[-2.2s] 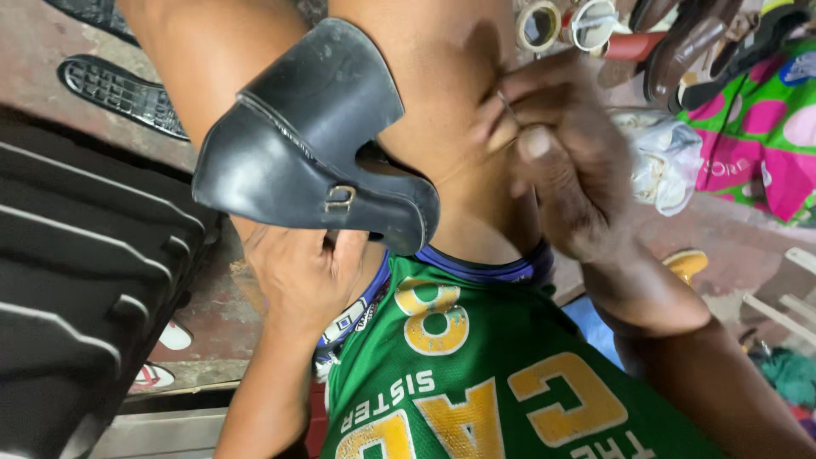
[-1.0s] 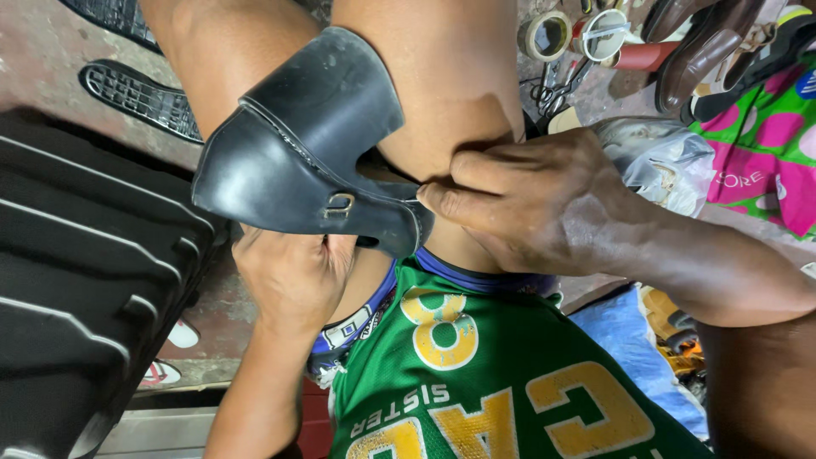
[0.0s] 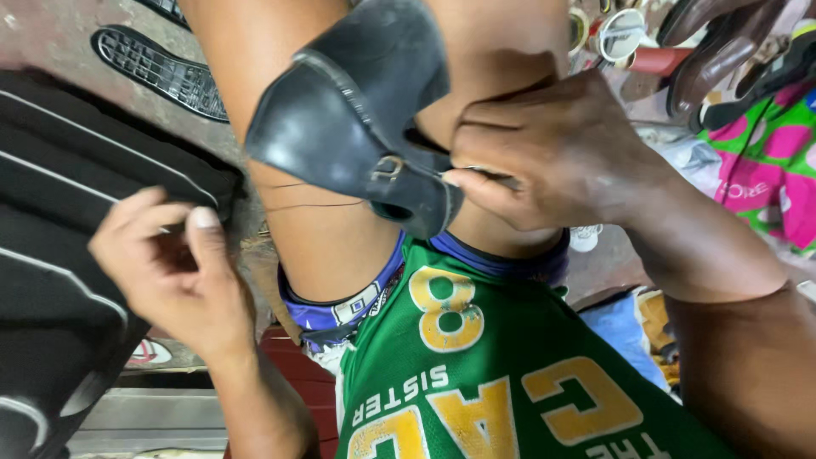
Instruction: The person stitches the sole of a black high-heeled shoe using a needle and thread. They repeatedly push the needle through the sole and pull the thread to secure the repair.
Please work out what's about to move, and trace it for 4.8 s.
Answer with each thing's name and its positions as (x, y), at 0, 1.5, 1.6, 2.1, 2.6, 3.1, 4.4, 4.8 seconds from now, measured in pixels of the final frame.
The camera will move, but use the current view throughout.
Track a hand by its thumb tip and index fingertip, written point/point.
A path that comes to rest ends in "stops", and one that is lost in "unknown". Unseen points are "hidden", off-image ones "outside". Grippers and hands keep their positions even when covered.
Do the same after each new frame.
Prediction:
black high-heeled shoe: (357, 121) (361, 125) (367, 123) (362, 129) (357, 123) (372, 110) (355, 137) (357, 131)
stitching awl with yellowish handle: (482, 173) (468, 175) (478, 168) (524, 141) (572, 161) (545, 215) hidden (508, 205)
dark sewing thread: (312, 204) hidden hidden (483, 174) (491, 168) (529, 203) (509, 158) (608, 113)
left hand: (196, 214)/(190, 217) (405, 196)/(393, 212) (405, 195)/(399, 207) (413, 194)/(400, 209) (453, 220)/(426, 213) (445, 210)/(437, 201) (476, 237)/(416, 149) (409, 231)/(382, 207)
right hand: (458, 179)/(481, 161) (476, 178)/(480, 164) (490, 182)/(479, 166) (475, 174)/(553, 133) (511, 182)/(584, 159) (504, 242)/(517, 216) (753, 68)/(727, 76) (512, 199)/(494, 168)

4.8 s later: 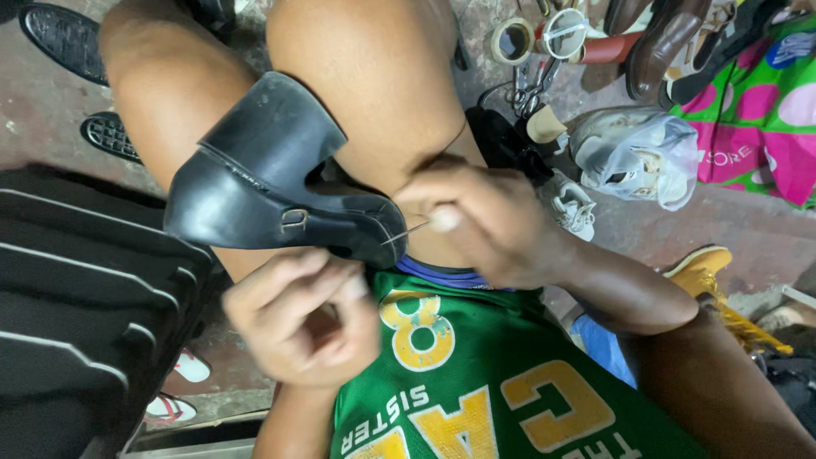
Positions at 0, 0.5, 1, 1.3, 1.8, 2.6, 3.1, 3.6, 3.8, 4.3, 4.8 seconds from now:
black high-heeled shoe: (274, 181) (282, 178) (297, 174) (281, 168) (285, 177) (297, 181) (294, 175) (285, 179) (284, 179) (298, 186) (297, 187)
stitching awl with yellowish handle: (436, 221) (414, 218) (423, 219) (409, 206) (435, 231) (403, 223) (445, 161) (419, 215) (417, 214) (406, 214) (399, 219)
dark sewing thread: (449, 143) (453, 149) (300, 266) (299, 257) (235, 261) (237, 257) (235, 265) hidden hidden hidden hidden
left hand: (345, 263)/(304, 249) (330, 245)/(321, 243) (193, 276)/(187, 334) (264, 267)/(257, 259) (330, 232)/(320, 247) (358, 234)/(348, 224) (343, 229)/(327, 218) (331, 219)/(316, 221) (331, 218)/(317, 223) (333, 221)/(314, 221) (338, 223)/(318, 221)
right hand: (440, 214)/(415, 188) (370, 265)/(373, 190) (365, 247)/(378, 183) (361, 249)/(366, 173) (414, 258)/(398, 175) (368, 226)/(386, 228) (435, 161)/(438, 162) (428, 214)/(396, 200) (428, 212)/(391, 197) (429, 214)/(402, 200) (410, 211)/(399, 205)

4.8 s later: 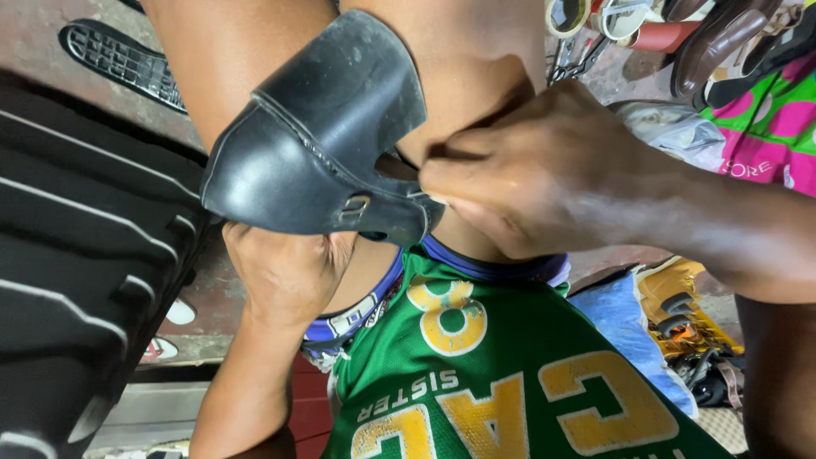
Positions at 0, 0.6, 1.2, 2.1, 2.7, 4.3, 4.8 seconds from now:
black high-heeled shoe: (321, 147) (329, 142) (334, 134) (331, 147) (328, 149) (322, 142) (350, 147)
stitching awl with yellowish handle: (440, 198) (456, 173) (460, 164) (427, 189) (544, 148) hidden (480, 218)
dark sewing thread: hidden (292, 242) (309, 242) (253, 221) (456, 152) (492, 135) (531, 117)
left hand: (364, 193)/(343, 188) (206, 238)/(187, 241) (292, 225)/(298, 215) (372, 211)/(364, 220) (393, 233)/(370, 236) (469, 235)/(400, 166) (381, 241)/(355, 224)
right hand: (454, 190)/(443, 181) (412, 189)/(440, 170) (429, 184)/(426, 164) (433, 195)/(448, 170) (507, 156)/(579, 128) (661, 60)/(654, 44) (484, 224)/(457, 177)

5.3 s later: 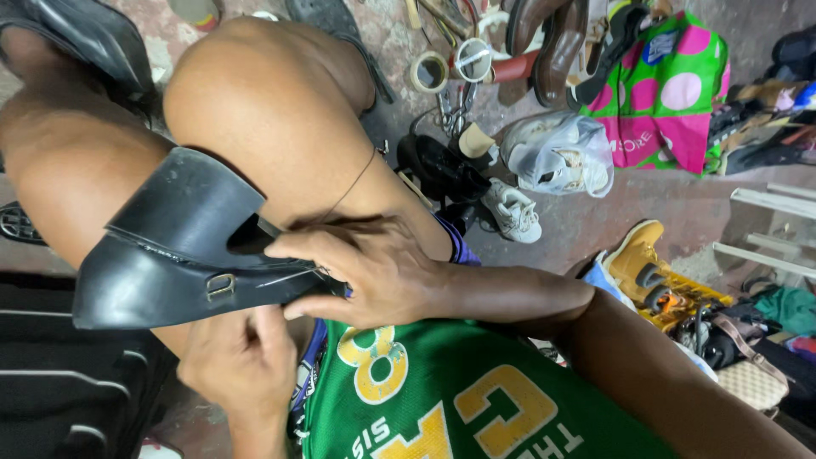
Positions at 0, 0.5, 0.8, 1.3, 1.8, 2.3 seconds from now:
black high-heeled shoe: (198, 252) (175, 254) (183, 247) (173, 271) (183, 249) (178, 261)
stitching awl with yellowish handle: (325, 272) (305, 261) (363, 248) (308, 270) (311, 253) (346, 232)
dark sewing thread: (354, 185) (218, 336) (150, 334) (206, 342) hidden hidden
left hand: (261, 299)/(251, 313) (163, 355)/(163, 362) (258, 292)/(230, 272) (51, 384)/(88, 422) (253, 291)/(241, 286) (239, 307)/(229, 295)
right hand: (293, 316)/(275, 245) (283, 313)/(254, 231) (347, 297)/(299, 211) (295, 306)/(259, 246) (303, 272)/(290, 242) (309, 262)/(335, 247)

